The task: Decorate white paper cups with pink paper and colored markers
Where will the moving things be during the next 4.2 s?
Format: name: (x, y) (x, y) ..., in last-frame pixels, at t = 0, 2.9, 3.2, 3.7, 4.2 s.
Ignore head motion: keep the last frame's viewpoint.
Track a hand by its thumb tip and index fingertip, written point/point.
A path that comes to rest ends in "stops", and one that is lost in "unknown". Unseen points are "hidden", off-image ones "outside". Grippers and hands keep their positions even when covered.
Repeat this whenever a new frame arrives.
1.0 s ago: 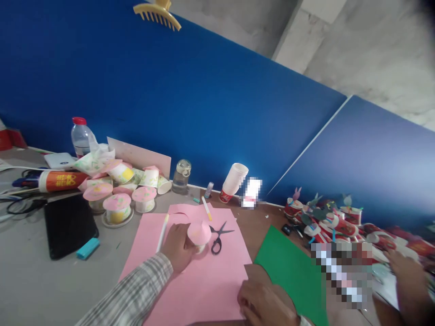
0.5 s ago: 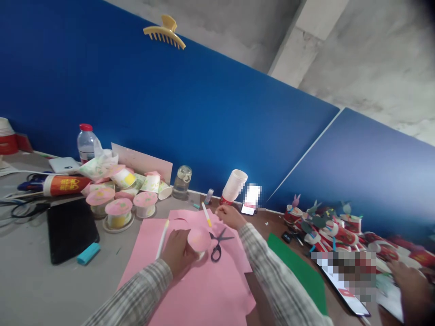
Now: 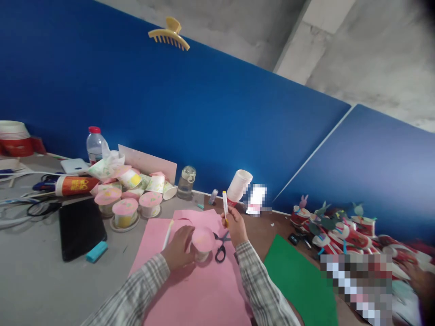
paper cup with pink cone top: (203, 242) (214, 237) stops
white-barreled yellow marker: (226, 207) (180, 219) (212, 261) (210, 272) (216, 267)
yellow marker cap: (226, 221) (213, 255) (225, 236) (228, 242) (230, 250)
left hand: (200, 255)/(198, 230) (175, 207)/(179, 216) (217, 254)/(218, 267) (218, 259)/(221, 274) (221, 266)/(220, 283)
right hand: (224, 208)/(220, 208) (209, 262)/(198, 256) (225, 235)/(220, 226) (225, 249)/(223, 243) (226, 258)/(223, 253)

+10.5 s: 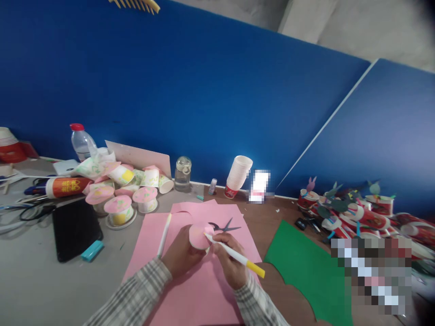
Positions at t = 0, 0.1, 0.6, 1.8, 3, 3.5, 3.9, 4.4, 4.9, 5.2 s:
yellow marker cap: (256, 269) (256, 269) (258, 269) (261, 266) (260, 273) (265, 268) (259, 269) (266, 262) (262, 267) (264, 264)
right hand: (216, 243)/(213, 240) (215, 244)/(213, 241) (217, 246)/(213, 244) (220, 243)/(217, 240) (218, 249)/(213, 249) (221, 246)/(217, 247) (217, 247)/(213, 246) (224, 242)/(220, 242) stops

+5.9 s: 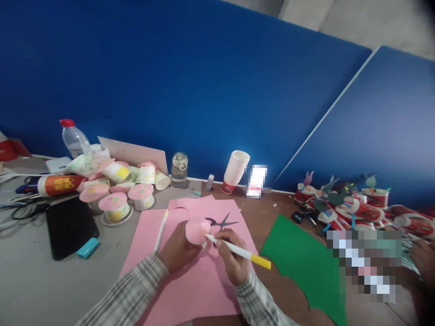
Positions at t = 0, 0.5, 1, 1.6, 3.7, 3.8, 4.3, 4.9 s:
yellow marker cap: (262, 262) (255, 265) (253, 265) (245, 266) (246, 285) (253, 280) (253, 269) (252, 266)
left hand: (199, 243)/(206, 226) (198, 244)/(207, 225) (199, 245)/(206, 227) (200, 244)/(199, 222) (198, 241)/(198, 222) (199, 240)/(199, 221) (199, 239)/(201, 220) (198, 239)/(201, 223)
right hand: (219, 240)/(214, 241) (214, 242)/(209, 241) (212, 243)/(208, 243) (227, 227)/(225, 217) (224, 245)/(217, 226) (229, 245)/(215, 229) (218, 239)/(215, 237) (218, 239)/(213, 237)

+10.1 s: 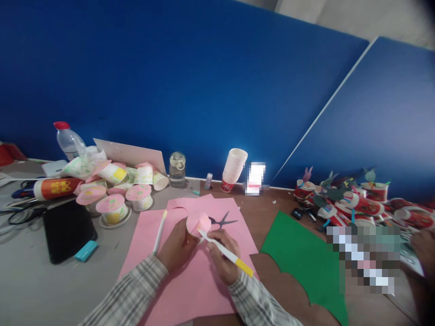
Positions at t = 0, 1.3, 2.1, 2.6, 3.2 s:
yellow marker cap: (245, 268) (243, 267) (250, 260) (250, 264) (245, 266)

